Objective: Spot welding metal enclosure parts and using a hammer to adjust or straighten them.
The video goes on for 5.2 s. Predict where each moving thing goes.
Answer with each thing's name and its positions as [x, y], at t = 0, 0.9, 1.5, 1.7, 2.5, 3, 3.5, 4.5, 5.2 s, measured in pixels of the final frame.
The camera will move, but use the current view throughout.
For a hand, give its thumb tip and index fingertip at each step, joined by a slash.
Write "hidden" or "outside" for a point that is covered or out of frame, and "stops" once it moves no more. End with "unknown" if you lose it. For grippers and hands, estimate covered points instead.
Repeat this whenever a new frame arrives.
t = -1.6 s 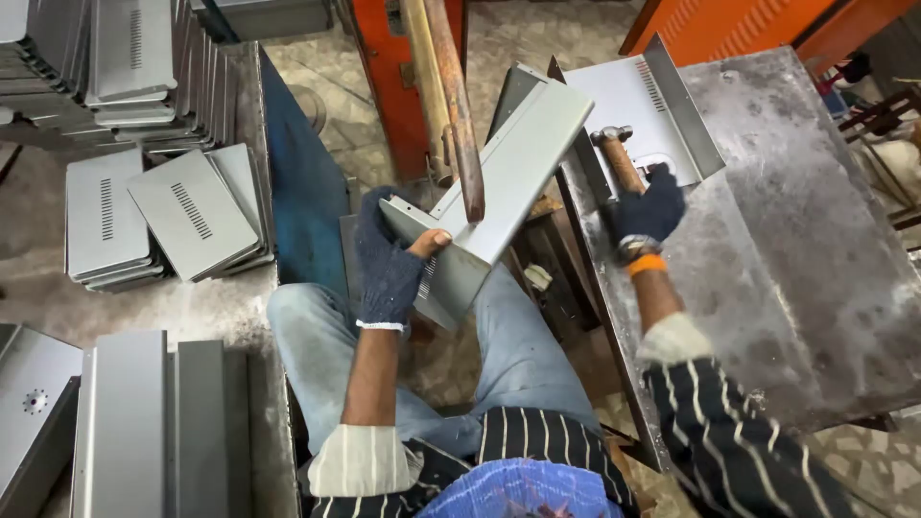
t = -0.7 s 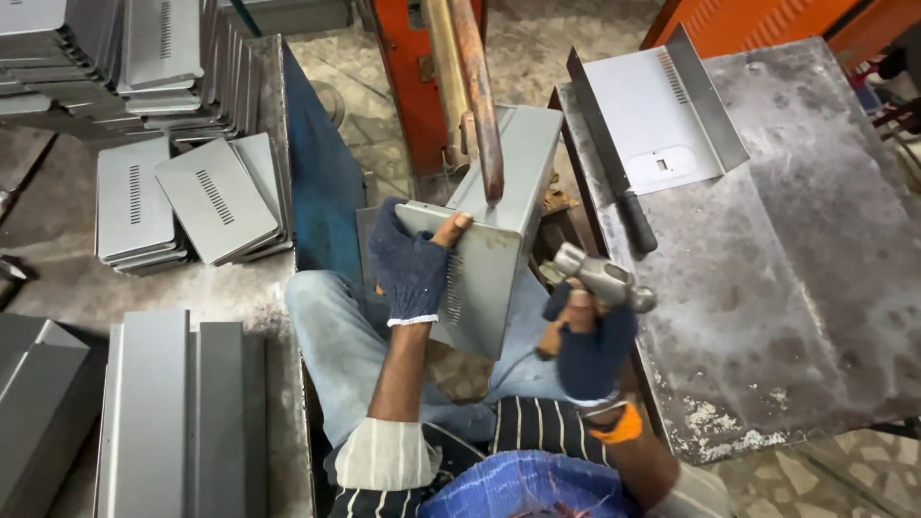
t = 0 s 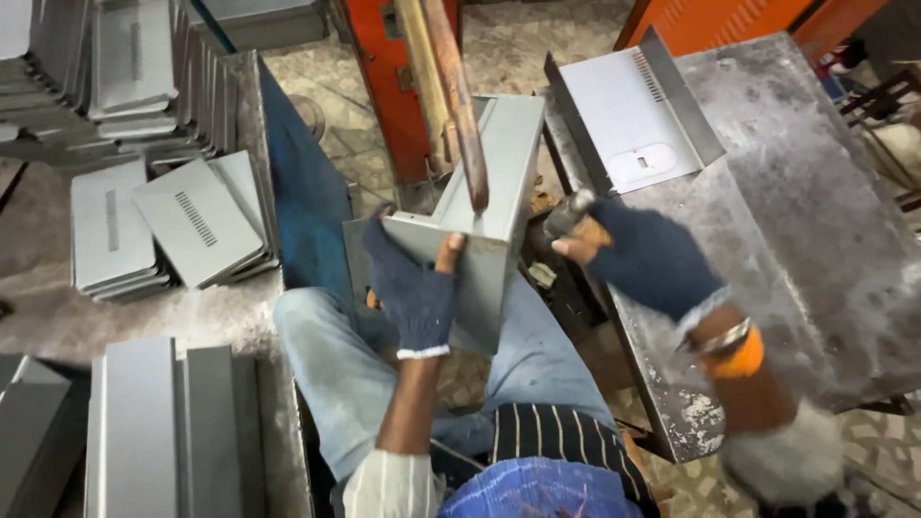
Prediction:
gray sheet-metal enclosure: [478, 213] [520, 174] [560, 122] [566, 131] [567, 118] [562, 125] [577, 249] [317, 160] [325, 169]
wooden-handled ball-peen hammer: [590, 233] hidden hidden hidden hidden hidden hidden [626, 177] [626, 177]
left hand: [458, 233]/[384, 210] [452, 209]/[424, 149] [471, 223]/[443, 158] [468, 223]/[443, 156] [464, 188]/[446, 131] [406, 161]/[442, 137] [367, 214]/[409, 192] [419, 151]/[398, 163] [422, 155]/[405, 157]
right hand: [561, 245]/[576, 214] [494, 157]/[516, 172] [508, 134]/[542, 157] [510, 140]/[545, 162] [504, 110]/[532, 130] [512, 133]/[538, 139] [512, 195]/[546, 217] [479, 235]/[498, 157] [491, 232]/[492, 173]

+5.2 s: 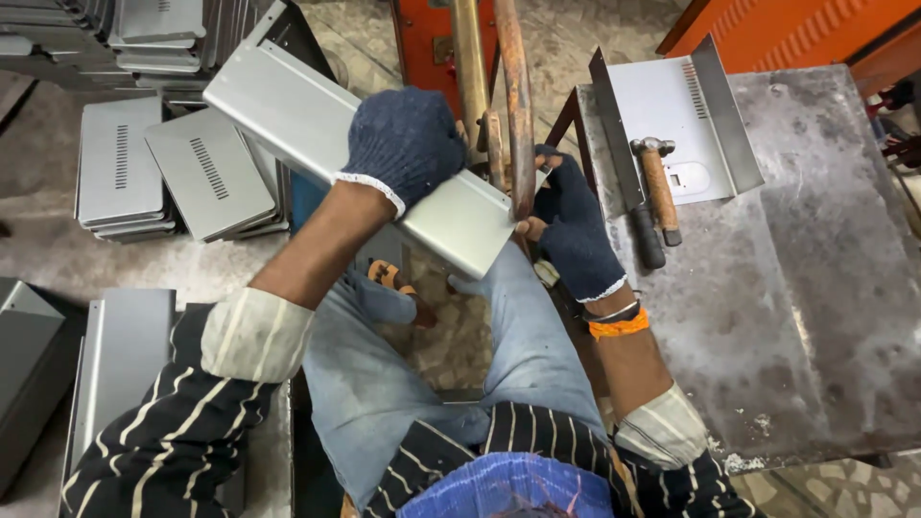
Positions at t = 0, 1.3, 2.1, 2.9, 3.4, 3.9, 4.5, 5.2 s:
gray sheet-metal enclosure: [368, 151] [391, 126] [616, 414] [835, 241] [788, 265] stops
gray sheet-metal enclosure: [122, 381] [122, 381] [122, 381] [122, 381] [114, 422] outside [735, 201] [560, 173]
left hand: [459, 137]/[440, 137] [480, 110]/[463, 109] [747, 430]/[742, 410] [558, 301]/[555, 287] [170, 445]/[38, 466] [89, 457]/[89, 374] [607, 284]/[593, 269] [184, 204]/[126, 235]
right hand: [519, 230]/[530, 168] [554, 167]/[549, 156] [795, 296]/[780, 336] [716, 234]/[741, 219] [378, 374]/[360, 342] [233, 390]/[165, 349] [651, 276]/[619, 252] [549, 262]/[547, 235]

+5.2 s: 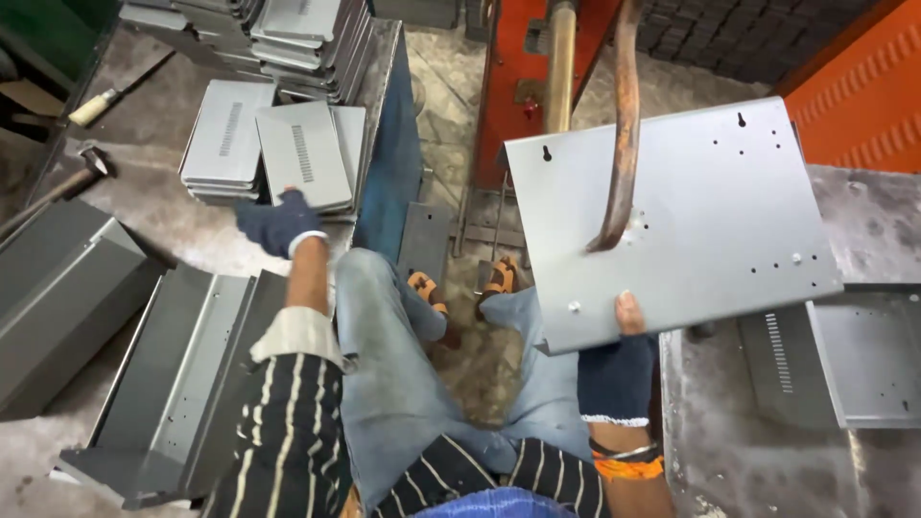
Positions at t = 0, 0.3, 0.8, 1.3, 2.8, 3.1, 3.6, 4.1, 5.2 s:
gray sheet-metal enclosure: [669, 223] [641, 204] [621, 191] [643, 196] [678, 228] [706, 216] [755, 166] [756, 160] [742, 197]
small vented metal end panel: [304, 155] [303, 151] [318, 152] [324, 116] [509, 249] [523, 232] [554, 178] [560, 180] [619, 292]
left hand: [288, 186]/[234, 203] [360, 191]/[266, 166] [364, 194]/[308, 153] [288, 161]/[289, 155] [493, 221]/[525, 219] [539, 277]/[521, 231] [588, 282]/[537, 181] [587, 274]/[542, 175] [536, 222]/[554, 181]
right hand: [626, 305]/[624, 281] [626, 300]/[616, 276] [620, 294]/[606, 273] [623, 296]/[619, 272] [625, 291]/[620, 271] [642, 276]/[641, 252] [663, 221]/[650, 199] [670, 219]/[658, 198] [737, 245]/[700, 226]

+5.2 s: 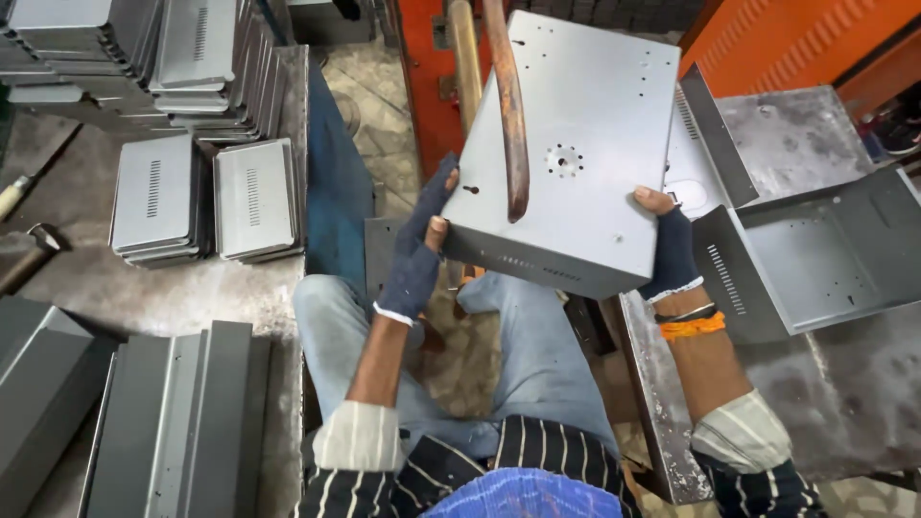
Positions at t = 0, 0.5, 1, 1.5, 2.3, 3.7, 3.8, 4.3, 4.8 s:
gray sheet-metal enclosure: [568, 158] [571, 144] [567, 135] [556, 131] [574, 127] [546, 129] [536, 126] [489, 116] [482, 125]
small vented metal end panel: [540, 265] [559, 253] [564, 243] [559, 237] [570, 245] [539, 252] [533, 249] [480, 239] [465, 241]
left hand: [440, 217]/[454, 173] [461, 216]/[478, 192] [460, 215]/[478, 189] [457, 218]/[471, 193] [466, 222]/[479, 197] [468, 251]/[443, 202] [462, 256]/[438, 207] [407, 241]/[385, 210] [393, 238]/[376, 208]
right hand: [640, 193]/[609, 183] [655, 170]/[623, 173] [653, 155]/[630, 161] [641, 142]/[612, 147] [654, 158]/[614, 159] [634, 168]/[619, 163] [619, 160]/[586, 159] [604, 159]/[561, 153] [560, 163]/[526, 155]

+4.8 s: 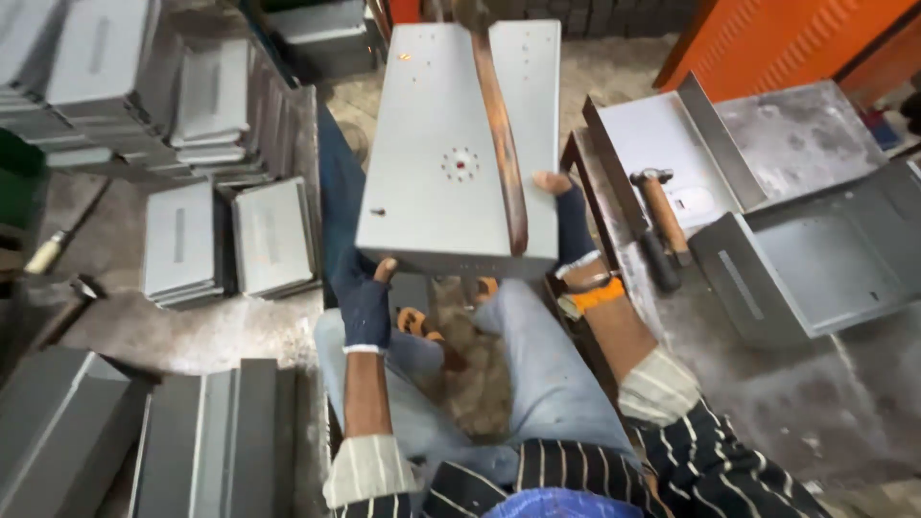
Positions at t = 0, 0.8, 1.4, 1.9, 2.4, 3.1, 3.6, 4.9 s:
wooden-handled ball-peen hammer: [663, 213] [663, 213] [656, 192] [612, 376] [553, 372] [626, 261] [606, 221] [606, 221]
gray sheet-metal enclosure: [463, 151] [512, 200] [513, 230] [511, 222] [513, 225] [507, 228] [504, 221] [605, 195]
small vented metal end panel: [459, 265] [479, 299] [491, 311] [497, 307] [499, 309] [491, 307] [463, 296] [480, 259]
left hand: [389, 268]/[370, 240] [466, 289]/[441, 269] [481, 299]/[452, 273] [487, 300]/[457, 282] [488, 304]/[457, 283] [480, 296]/[451, 268] [396, 255]/[409, 218] [485, 263]/[465, 208]
right hand: [542, 181]/[510, 175] [556, 240]/[555, 226] [651, 197]/[654, 206] [586, 350]/[583, 320] [603, 301]/[595, 282] [616, 247]/[644, 252] [644, 166]/[651, 151] [521, 187]/[554, 199]

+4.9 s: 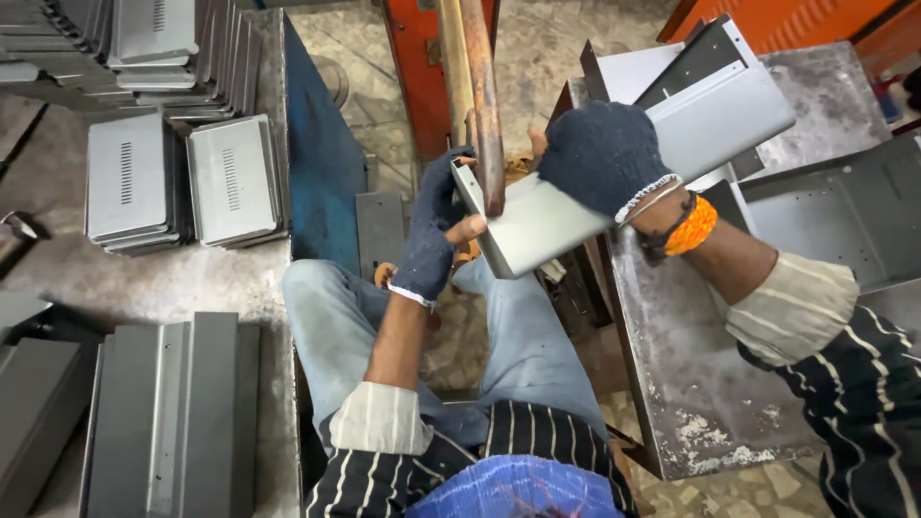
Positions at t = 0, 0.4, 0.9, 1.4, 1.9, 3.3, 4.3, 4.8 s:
gray sheet-metal enclosure: [626, 158] [625, 145] [623, 138] [581, 260] [396, 231] [360, 175] [378, 160] [441, 305]
small vented metal end panel: [481, 220] [483, 214] [482, 203] [458, 285] [539, 241] [520, 236] [522, 250] [596, 301]
left hand: [487, 226]/[469, 162] [492, 219]/[465, 148] [457, 188]/[468, 147] [416, 241]/[422, 223] [478, 189]/[439, 220] [443, 146]/[431, 150] [462, 137]/[447, 132] [519, 276]/[495, 281]
right hand: [533, 142]/[568, 159] [538, 137]/[566, 151] [548, 135]/[571, 137] [563, 185]/[576, 226] [559, 253]/[555, 189] [502, 220]/[509, 158] [532, 185]/[530, 152] [617, 221]/[596, 218]

